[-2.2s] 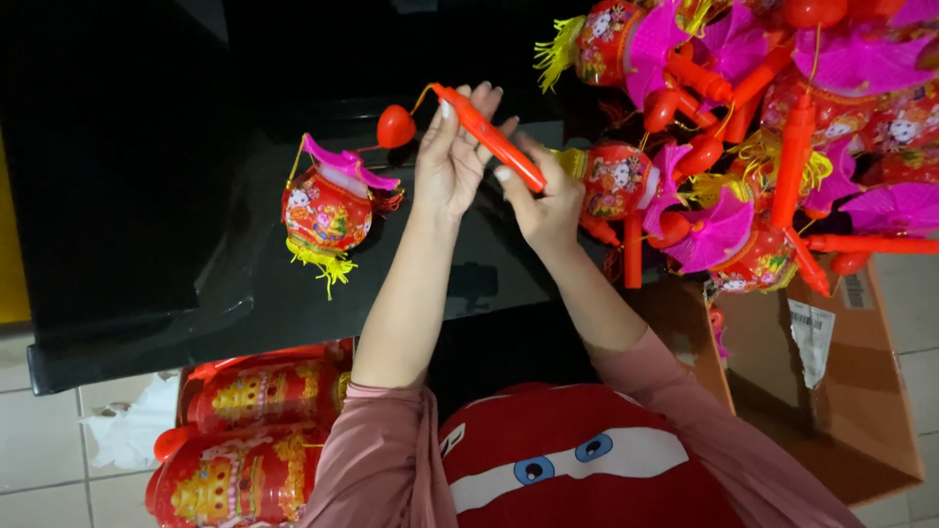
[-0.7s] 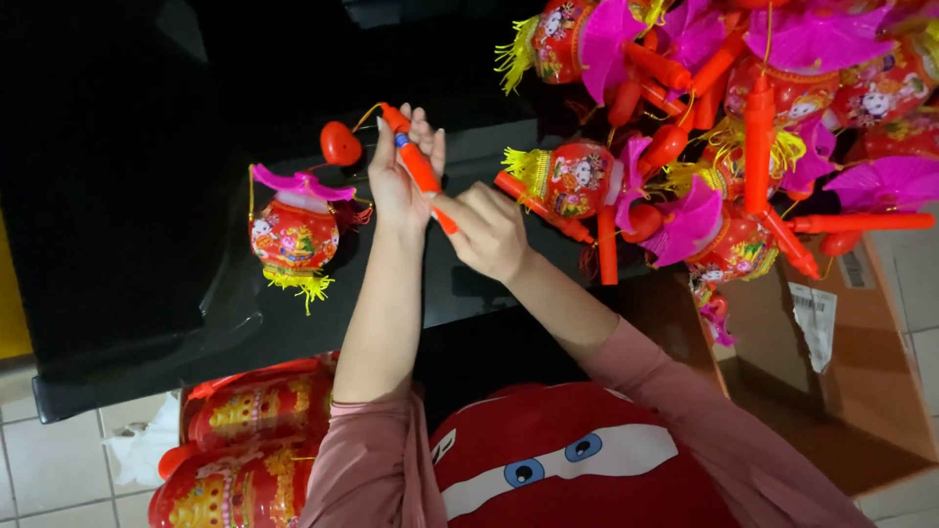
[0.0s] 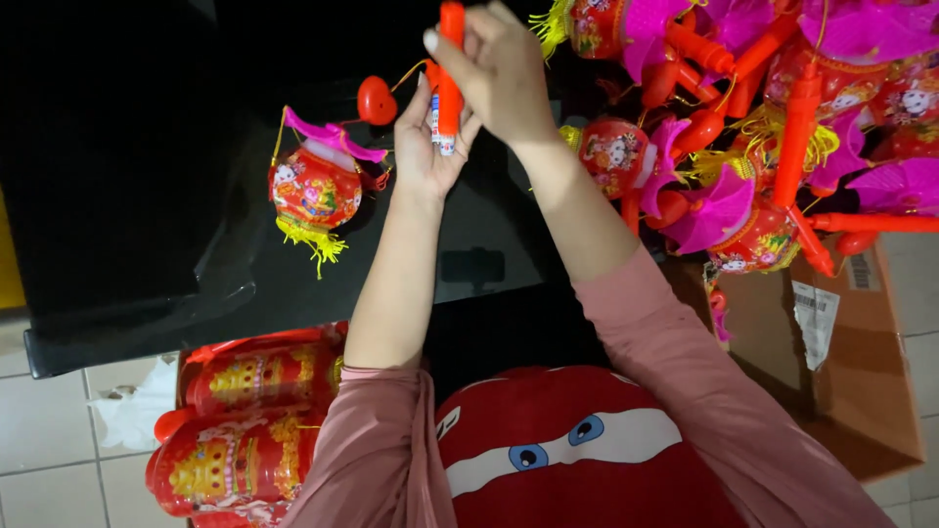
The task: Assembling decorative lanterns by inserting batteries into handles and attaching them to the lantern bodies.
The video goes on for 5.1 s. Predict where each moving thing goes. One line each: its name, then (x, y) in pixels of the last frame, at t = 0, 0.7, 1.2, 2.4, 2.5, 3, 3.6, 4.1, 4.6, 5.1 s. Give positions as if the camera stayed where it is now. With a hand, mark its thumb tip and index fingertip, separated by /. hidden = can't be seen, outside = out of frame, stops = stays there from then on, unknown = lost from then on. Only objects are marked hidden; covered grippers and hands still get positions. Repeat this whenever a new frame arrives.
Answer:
red lantern handle tube: (450, 66) (454, 107) (464, 69) (482, 127) (484, 127) (477, 132) stops
blue and white battery: (446, 144) (453, 125) hidden (477, 72) stops
blue and white battery: (436, 117) (444, 109) hidden (452, 74) stops
left hand: (424, 76)/(457, 66) (404, 74)/(432, 65) (397, 75)/(417, 56) (429, 84)/(439, 61) (431, 83)/(441, 60) (433, 86)/(442, 59) (429, 86)/(433, 58) (434, 87)/(437, 58) (423, 85)/(425, 58) (430, 86)/(433, 59)
right hand: (436, 35)/(456, 58) (441, 123)/(449, 86) (459, 80)/(469, 52) (490, 143)/(498, 132) (486, 146)/(502, 130) (478, 160)/(500, 132) (486, 155)/(504, 141) (489, 151)/(503, 148) (488, 153)/(503, 136) (471, 156)/(500, 127)

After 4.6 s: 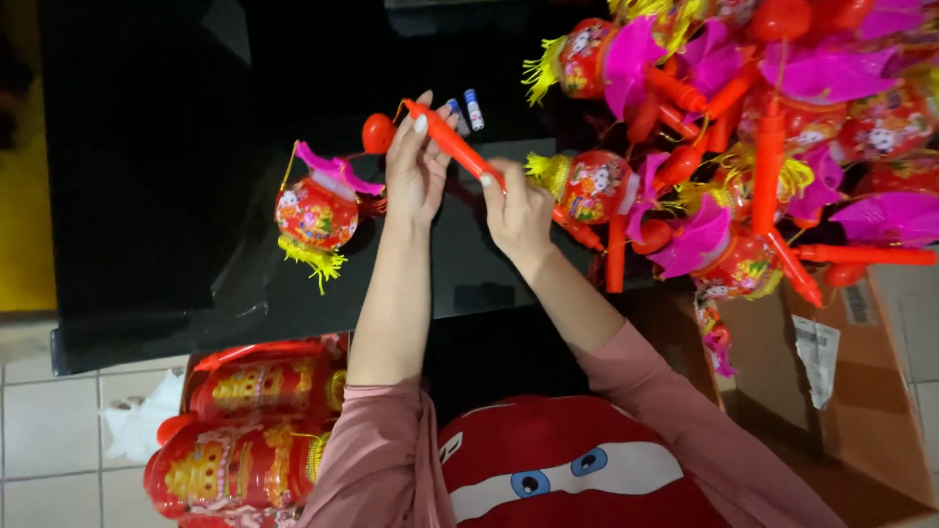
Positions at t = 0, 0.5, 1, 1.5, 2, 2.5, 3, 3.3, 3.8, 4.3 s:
red lantern with pink roof: (318, 211) (318, 211) (318, 211) (318, 211) (342, 202) (533, 166) (483, 176) (436, 166) (441, 183) (441, 184)
red lantern handle tube: (465, 154) (470, 157) (471, 160) (480, 163) (490, 167) (572, 119) (612, 112) (587, 137) (585, 149) (575, 160)
left hand: (423, 121)/(427, 98) (429, 121)/(434, 99) (434, 124)/(438, 101) (450, 137)/(449, 108) (468, 146)/(469, 108) (472, 267)/(361, 160) (517, 213)/(423, 134) (461, 205)/(393, 156) (444, 225)/(398, 162) (443, 227)/(392, 160)
right hand: (480, 181)/(495, 166) (464, 183)/(490, 157) (469, 178)/(484, 158) (483, 174)/(485, 159) (501, 171)/(487, 165) (587, 115)/(555, 96) (649, 95)/(577, 126) (606, 117)/(557, 133) (606, 138)/(558, 164) (600, 142)/(551, 169)

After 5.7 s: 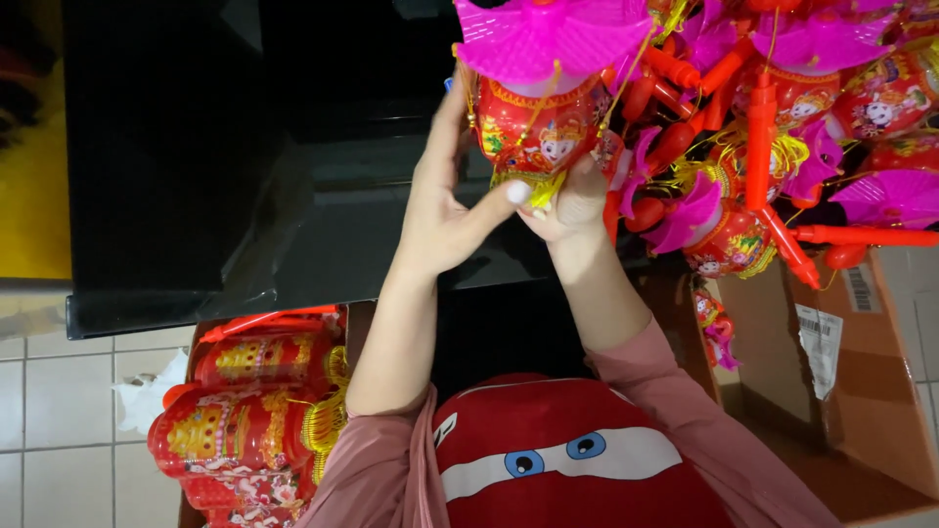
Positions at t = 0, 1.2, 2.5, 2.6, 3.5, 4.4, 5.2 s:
red lantern with pink roof: (538, 106) (451, 120) (472, 93) (453, 91) (446, 101) (498, 111) (910, 358)
red lantern handle tube: hidden (595, 130) (554, 157) (566, 153) (637, 108) (586, 126) (930, 422)
left hand: (525, 182)/(462, 67) (479, 183)/(416, 104) (517, 151)/(429, 76) (493, 135)/(419, 77) (443, 150)/(413, 83) (442, 124)/(461, 78) (843, 351)/(889, 287)
right hand: (564, 166)/(544, 95) (545, 195)/(543, 75) (472, 165)/(539, 60) (483, 165)/(535, 59) (544, 139)/(550, 135) (504, 170)/(523, 79) (827, 344)/(831, 316)

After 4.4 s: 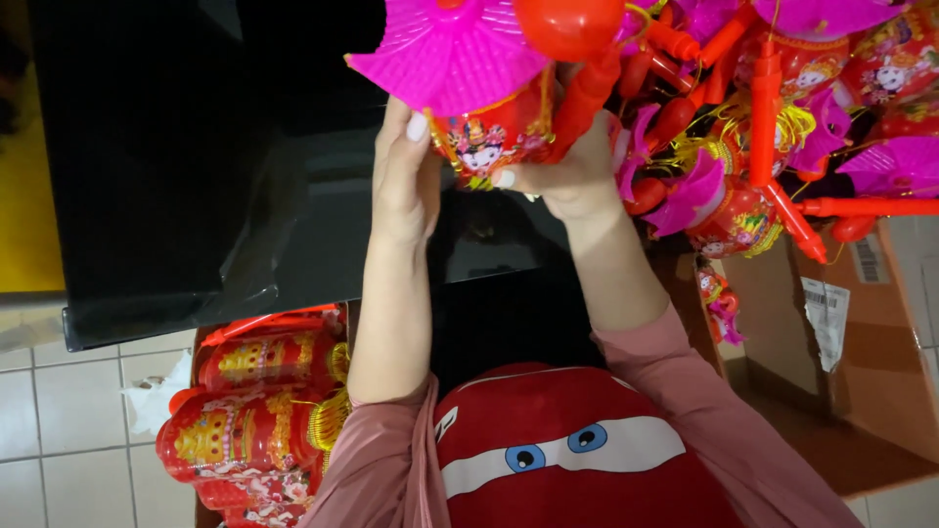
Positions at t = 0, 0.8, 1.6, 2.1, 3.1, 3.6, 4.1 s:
red lantern with pink roof: (484, 103) (921, 337) (719, 289) (725, 282) (725, 282) hidden hidden
red lantern handle tube: (578, 114) outside (747, 294) hidden hidden hidden hidden
red lantern with pink roof: (726, 219) (726, 219) (726, 219) (726, 219) (869, 183) (741, 157) (623, 133)
left hand: (425, 119)/(444, 68) (851, 333)/(900, 266) (695, 409)/(707, 383) (704, 365)/(715, 335) (655, 247)/(645, 136) (663, 102)/(639, 32) (554, 74)/(563, 32)
right hand: (493, 165)/(508, 67) (834, 323)/(838, 293) (723, 265)/(722, 280) (794, 283)/(827, 270) (803, 235)/(927, 135) unknown

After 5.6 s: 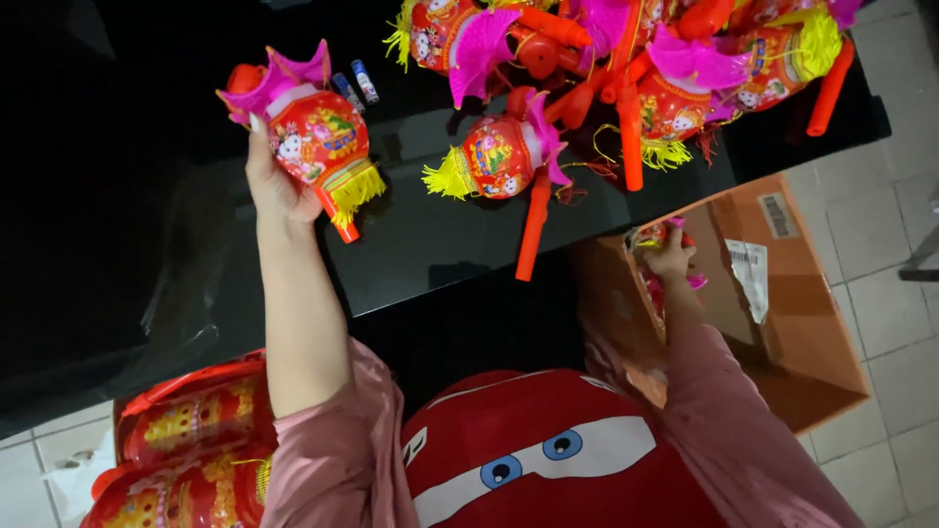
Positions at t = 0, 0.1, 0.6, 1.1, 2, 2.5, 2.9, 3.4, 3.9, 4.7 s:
red lantern with pink roof: (312, 132) (306, 126) (278, 89) (292, 89) (240, 67) (250, 73) (266, 87) (274, 110) (267, 75) (313, 73)
left hand: (259, 121)/(298, 93) (251, 112)/(295, 85) (208, 75)/(262, 47) (226, 84)/(231, 51) (224, 96)/(177, 55) (229, 107)/(188, 40) (224, 118)/(201, 49) (215, 132)/(221, 72) (239, 109)/(209, 60) (180, 84)/(202, 46)
right hand: (644, 249)/(669, 223) (644, 248)/(672, 225) (698, 237)/(719, 231) (293, 138)/(287, 60) (286, 28)/(283, 34) (277, 61)/(282, 70) (286, 49)/(289, 41) (290, 52)/(280, 49) (257, 117)/(257, 31) (329, 100)/(303, 24)

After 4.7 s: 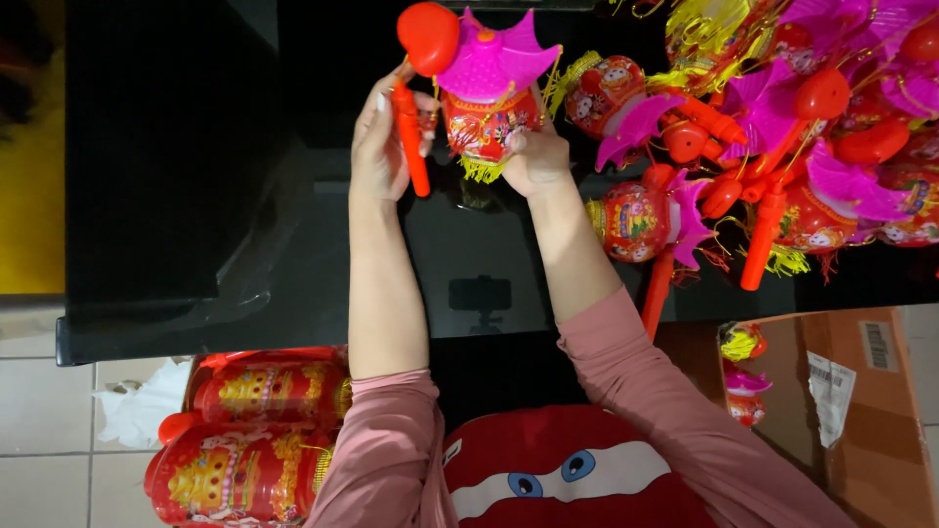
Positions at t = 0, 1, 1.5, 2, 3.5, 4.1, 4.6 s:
red lantern with pink roof: (489, 110) (488, 115) (490, 97) (489, 91) (430, 92) (451, 120) (438, 120)
left hand: (389, 99)/(410, 69) (401, 106)/(415, 103) (418, 110)/(377, 59) (463, 111)/(464, 103) (431, 128)/(411, 80) (412, 146)/(433, 126) (387, 127)/(439, 98)
right hand: (507, 141)/(506, 70) (514, 140)/(505, 71) (501, 128)/(516, 54) (500, 122)/(510, 54) (521, 92)/(508, 82) (530, 99)/(510, 75) (505, 111)/(508, 57)

